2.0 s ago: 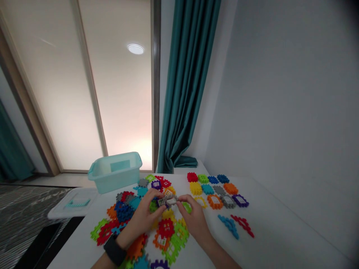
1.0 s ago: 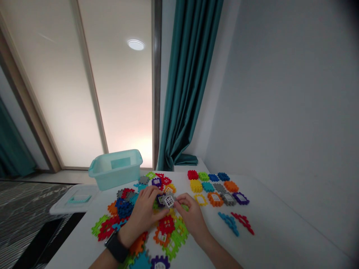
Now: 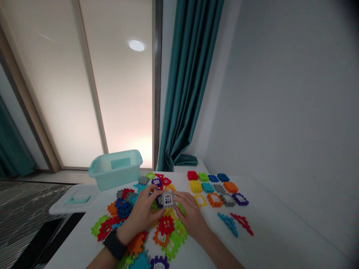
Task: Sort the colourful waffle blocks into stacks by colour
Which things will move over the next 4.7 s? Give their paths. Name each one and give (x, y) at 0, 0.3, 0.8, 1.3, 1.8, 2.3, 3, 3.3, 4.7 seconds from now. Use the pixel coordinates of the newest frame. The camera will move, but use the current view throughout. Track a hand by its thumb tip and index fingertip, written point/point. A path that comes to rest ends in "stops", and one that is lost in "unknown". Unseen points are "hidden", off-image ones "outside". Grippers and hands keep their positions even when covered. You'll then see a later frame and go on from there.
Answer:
grey waffle block with white window: (168, 199) (168, 200) (168, 200) (173, 203) (188, 207) (211, 207) (231, 199) (228, 198) hidden
left hand: (160, 210)/(164, 195) (161, 210)/(164, 195) (163, 210)/(164, 195) (165, 214)/(167, 199) (177, 213)/(182, 203) (198, 213)/(202, 203) (218, 201)/(219, 197) (218, 200)/(220, 198) (209, 200)/(211, 196)
right hand: (177, 206)/(171, 203) (177, 206)/(171, 203) (178, 206)/(172, 204) (182, 209)/(175, 206) (198, 214)/(192, 210) (213, 217)/(209, 208) (234, 205)/(230, 198) (231, 204)/(227, 197) (223, 199)/(218, 195)

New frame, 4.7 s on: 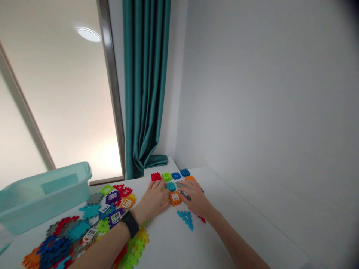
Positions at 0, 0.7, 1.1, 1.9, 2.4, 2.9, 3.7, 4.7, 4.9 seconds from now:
turquoise square waffle block: (78, 230) (78, 230) (78, 230) (81, 227) (84, 224) (114, 229) (119, 223) stops
left hand: (169, 201)/(171, 196) (123, 214)/(126, 210) (110, 229)/(115, 223) (77, 236)/(81, 222) (74, 241)/(83, 220) (101, 248)/(111, 225) (103, 229)/(109, 226) (105, 238)/(109, 218) (105, 240)/(110, 220)
right hand: (182, 195)/(177, 192) (140, 207)/(134, 205) (125, 225)/(119, 223) (128, 230)/(120, 234) (127, 231)/(120, 234) (124, 239)/(115, 228) (123, 231)/(118, 225) (126, 232)/(117, 220) (128, 230)/(116, 225)

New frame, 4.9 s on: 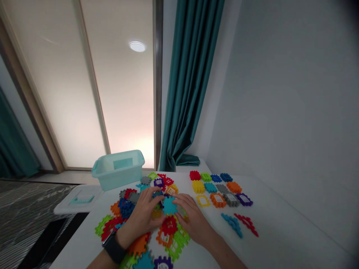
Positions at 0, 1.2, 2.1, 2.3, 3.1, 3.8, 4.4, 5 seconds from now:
turquoise square waffle block: (169, 205) (166, 204) (170, 205) (171, 207) (170, 209) (170, 203) (176, 206) (202, 193)
left hand: (160, 215)/(165, 200) (157, 200)/(160, 201) (163, 213)/(166, 205) (164, 212)/(164, 213) (165, 213)/(165, 212) (162, 214)/(164, 199) (168, 217)/(170, 201) (192, 202)/(193, 191)
right hand: (179, 213)/(171, 206) (178, 212)/(171, 210) (178, 210)/(173, 208) (179, 203)/(177, 207) (181, 209)/(175, 210) (178, 212)/(172, 205) (185, 212)/(179, 211) (210, 200)/(206, 196)

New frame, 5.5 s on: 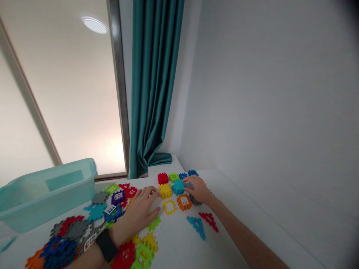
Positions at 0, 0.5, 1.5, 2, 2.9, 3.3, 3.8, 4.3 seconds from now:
left hand: (155, 209)/(161, 199) (154, 210)/(162, 200) (149, 214)/(154, 206) (118, 229)/(128, 215) (96, 232)/(105, 221) (80, 223)/(88, 216) (78, 229)/(85, 220) (82, 228)/(87, 219)
right hand: (186, 189)/(182, 184) (185, 191)/(181, 183) (177, 199)/(169, 195) (149, 227)/(142, 224) (136, 229)/(129, 229) (135, 230)/(128, 229) (103, 219)/(99, 216) (101, 222)/(98, 210)

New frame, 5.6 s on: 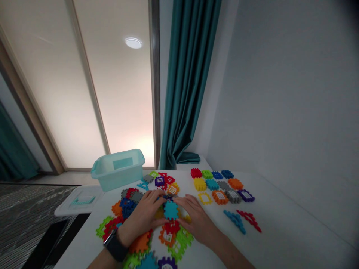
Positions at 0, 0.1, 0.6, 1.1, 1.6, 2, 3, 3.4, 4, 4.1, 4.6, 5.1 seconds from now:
turquoise square waffle block: (171, 210) (171, 210) (171, 207) (171, 213) (171, 207) (171, 209) (170, 209) (170, 206) (171, 205) (171, 205) (183, 193) (171, 205)
left hand: (168, 222)/(168, 206) (167, 222)/(167, 205) (164, 216)/(167, 207) (162, 213)/(168, 207) (166, 220)/(166, 206) (164, 219)/(167, 205) (160, 204)/(164, 204) (166, 216)/(167, 201) (166, 215)/(168, 199) (166, 216)/(168, 200) (164, 210)/(167, 201) (167, 219)/(167, 201)
right hand: (180, 219)/(171, 205) (180, 219)/(171, 204) (178, 218)/(172, 202) (180, 222)/(172, 214) (180, 219)/(174, 211) (182, 220)/(173, 213) (180, 215)/(174, 215) (180, 213)/(174, 212) (181, 215)/(174, 210) (180, 213)/(175, 208) (190, 195)/(189, 197) (181, 214)/(177, 214)

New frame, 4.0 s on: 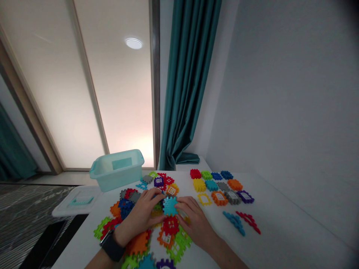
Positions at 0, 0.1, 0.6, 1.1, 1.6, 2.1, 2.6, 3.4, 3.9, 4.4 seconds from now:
turquoise square waffle block: (170, 206) (170, 206) (182, 194) (170, 206) (172, 208) (182, 207) (201, 197) (212, 182) stops
left hand: (165, 216)/(167, 200) (165, 216)/(167, 201) (163, 211)/(166, 202) (166, 220)/(166, 201) (169, 220)/(167, 203) (177, 220)/(176, 203) (188, 208)/(191, 196) (192, 200)/(198, 192) stops
right hand: (180, 216)/(173, 211) (180, 214)/(174, 209) (189, 196)/(189, 197) (180, 215)/(176, 215) (183, 215)/(177, 215) (190, 212)/(186, 212) (212, 203)/(206, 199) (220, 186)/(212, 173) stops

